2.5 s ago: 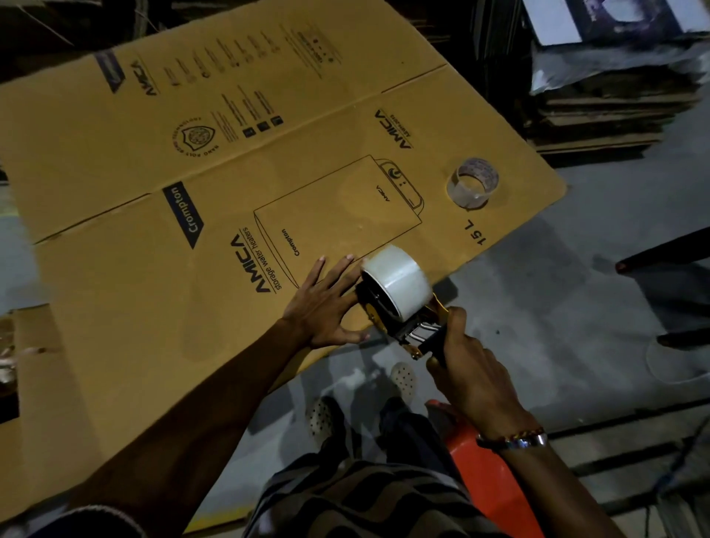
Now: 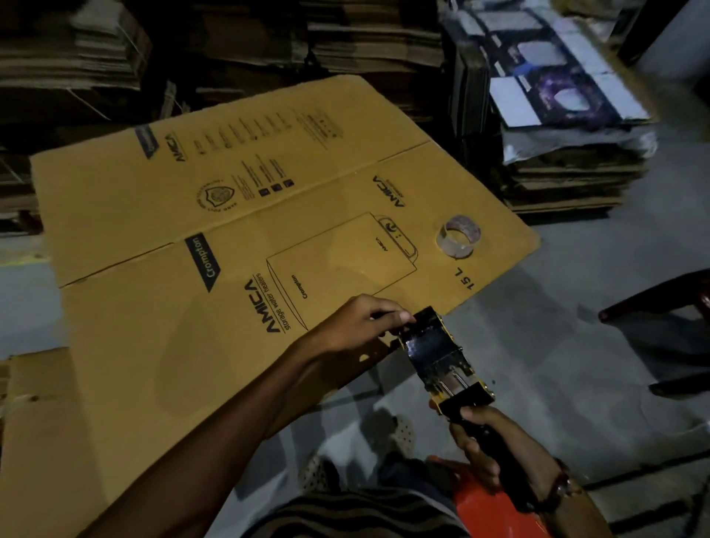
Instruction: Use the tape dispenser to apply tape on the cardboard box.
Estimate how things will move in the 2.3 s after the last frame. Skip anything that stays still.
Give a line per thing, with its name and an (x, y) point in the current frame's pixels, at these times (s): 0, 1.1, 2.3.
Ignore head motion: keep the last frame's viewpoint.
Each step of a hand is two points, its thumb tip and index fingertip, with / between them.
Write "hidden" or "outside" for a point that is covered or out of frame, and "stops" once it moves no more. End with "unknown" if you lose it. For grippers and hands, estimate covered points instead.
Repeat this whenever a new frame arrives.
yellow and black tape dispenser: (449, 379) (365, 201) (359, 203)
left hand: (402, 314)/(411, 317) (313, 182)/(320, 197) (310, 233)/(310, 226)
right hand: (461, 418)/(459, 438) (379, 222)/(385, 223) (370, 216)/(365, 205)

